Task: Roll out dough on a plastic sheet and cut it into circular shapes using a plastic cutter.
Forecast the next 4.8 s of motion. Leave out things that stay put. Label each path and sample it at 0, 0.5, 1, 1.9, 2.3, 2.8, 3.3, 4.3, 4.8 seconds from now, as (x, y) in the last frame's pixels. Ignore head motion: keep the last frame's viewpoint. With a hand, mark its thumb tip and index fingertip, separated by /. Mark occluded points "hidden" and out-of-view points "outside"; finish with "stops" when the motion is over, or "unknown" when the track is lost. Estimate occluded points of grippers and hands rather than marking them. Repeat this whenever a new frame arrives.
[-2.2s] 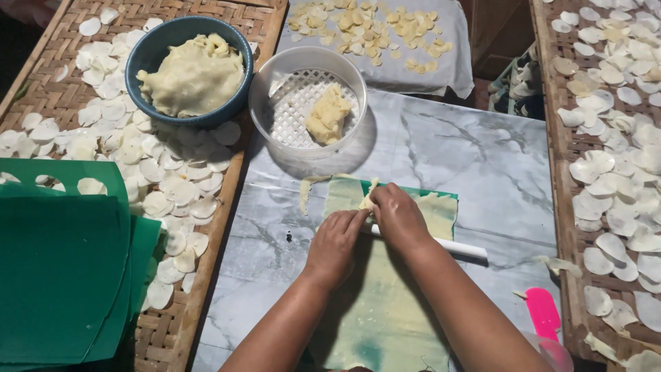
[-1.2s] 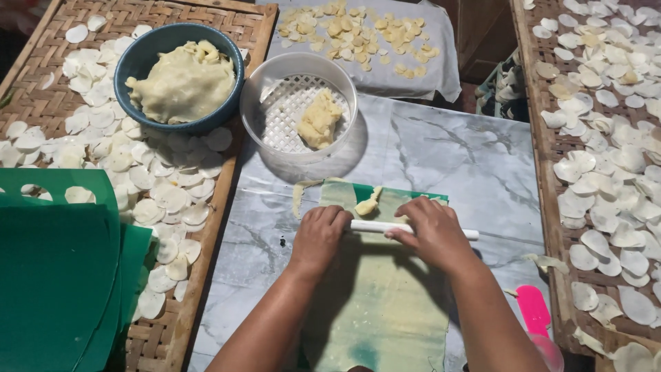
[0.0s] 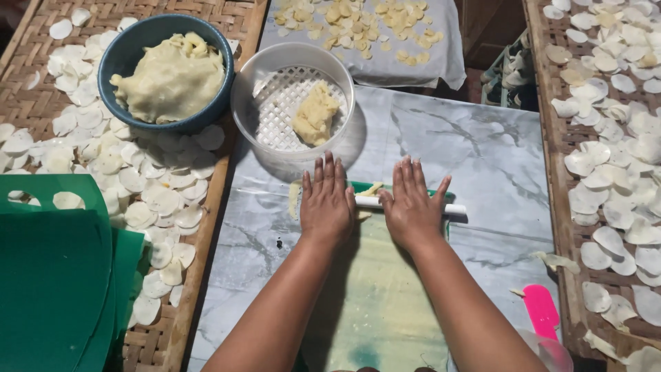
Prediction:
white rolling pipe: (390, 204) (390, 206) (389, 202) (380, 189) (381, 197) (383, 214) (380, 198) (383, 187) (381, 189)
left hand: (354, 186)/(339, 161) (350, 185)/(336, 162) (312, 145)/(316, 122) (287, 150)/(300, 119) (327, 202)/(335, 176) (355, 208)/(339, 183) (343, 168)/(327, 144) (346, 176)/(331, 151) (343, 180)/(322, 156)
right hand: (380, 189)/(397, 164) (377, 190)/(395, 163) (378, 182)/(390, 154) (392, 190)/(401, 176) (404, 211)/(400, 195) (399, 209)/(410, 186) (399, 167)/(412, 142) (349, 176)/(370, 148) (348, 182)/(371, 151)

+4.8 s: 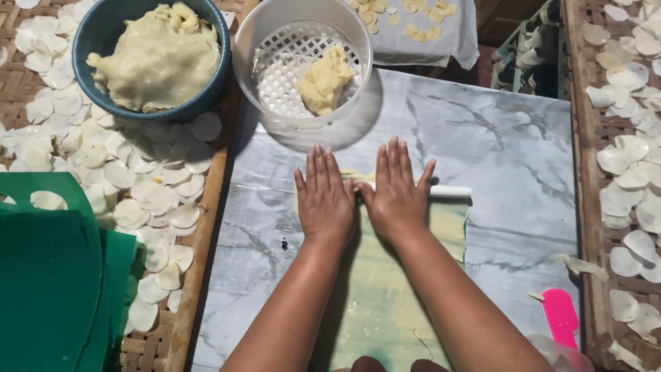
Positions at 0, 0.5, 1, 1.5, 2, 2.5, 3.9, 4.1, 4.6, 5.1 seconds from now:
white rolling pipe: (393, 189) (388, 178) (421, 237) (426, 233) (429, 216) (439, 213) (441, 194) (446, 196) (448, 176) (451, 211)
left hand: (352, 178)/(329, 151) (317, 182)/(308, 159) (381, 254)/(384, 225) (418, 230)/(404, 195) (426, 189)/(415, 157) (416, 193)/(407, 161) (430, 127)/(413, 99) (428, 136)/(419, 106) (428, 129)/(416, 101) (415, 187)/(420, 157)
right hand: (358, 180)/(383, 147) (420, 192)/(425, 176) (461, 260)/(459, 241) (458, 239)/(478, 218) (463, 197)/(485, 173) (475, 208)/(505, 185) (479, 153)/(503, 133) (492, 173)/(517, 155) (479, 155)/(502, 151) (482, 233)/(482, 210)

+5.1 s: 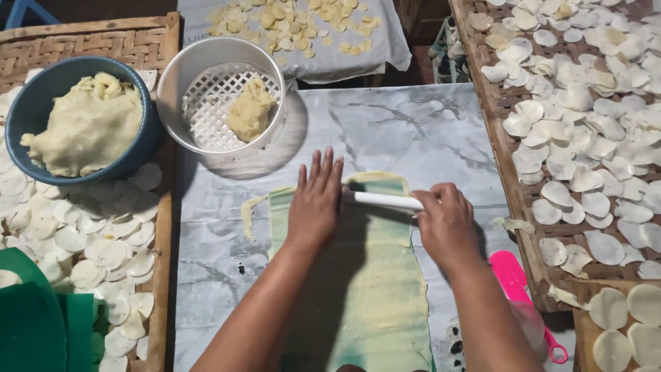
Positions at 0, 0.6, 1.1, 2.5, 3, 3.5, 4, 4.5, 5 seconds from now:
white rolling pipe: (386, 200) (381, 185) (378, 183) (470, 274) outside outside outside (497, 323) (500, 335)
left hand: (346, 187)/(343, 157) (362, 150)/(349, 126) (356, 305)/(364, 277) outside (321, 341)/(298, 304) (317, 364)/(299, 327) outside/(271, 367) outside/(236, 347) (269, 371)/(236, 343)
right hand: (423, 213)/(417, 193) (407, 157)/(423, 135) (424, 202)/(426, 195) (469, 312)/(483, 281) (426, 365)/(398, 339) outside/(392, 366) outside (485, 348)/(490, 338) (523, 346)/(530, 339)

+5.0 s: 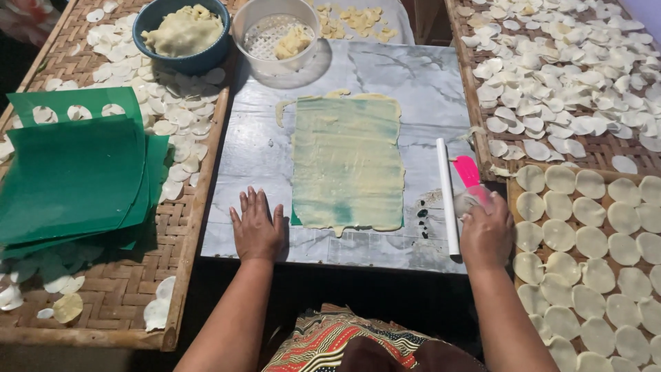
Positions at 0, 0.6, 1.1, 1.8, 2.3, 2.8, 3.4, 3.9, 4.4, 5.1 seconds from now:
clear plastic cup cutter: (473, 204) (411, 203) (392, 210) (392, 209) (390, 208) (401, 173) (390, 182) (395, 182) (419, 183) (392, 212)
right hand: (468, 218)/(473, 211) (404, 220)/(407, 218) (393, 226)/(395, 212) (378, 192)/(383, 195) (377, 189)/(384, 194) (387, 181)/(394, 162) (375, 179)/(386, 164) (389, 191)/(397, 160) (414, 195)/(429, 167) (387, 232)/(401, 195)

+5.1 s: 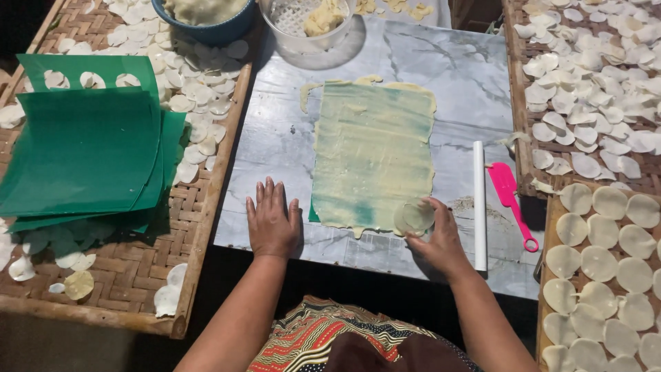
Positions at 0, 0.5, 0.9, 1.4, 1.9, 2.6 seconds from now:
clear plastic cup cutter: (414, 218) (411, 218) (411, 217) (412, 208) (420, 181) (417, 184)
right hand: (407, 239)/(426, 201) (401, 196)/(403, 202) (398, 199)/(401, 203) (400, 205)/(413, 189) (406, 177)/(413, 171) (405, 178)/(410, 178)

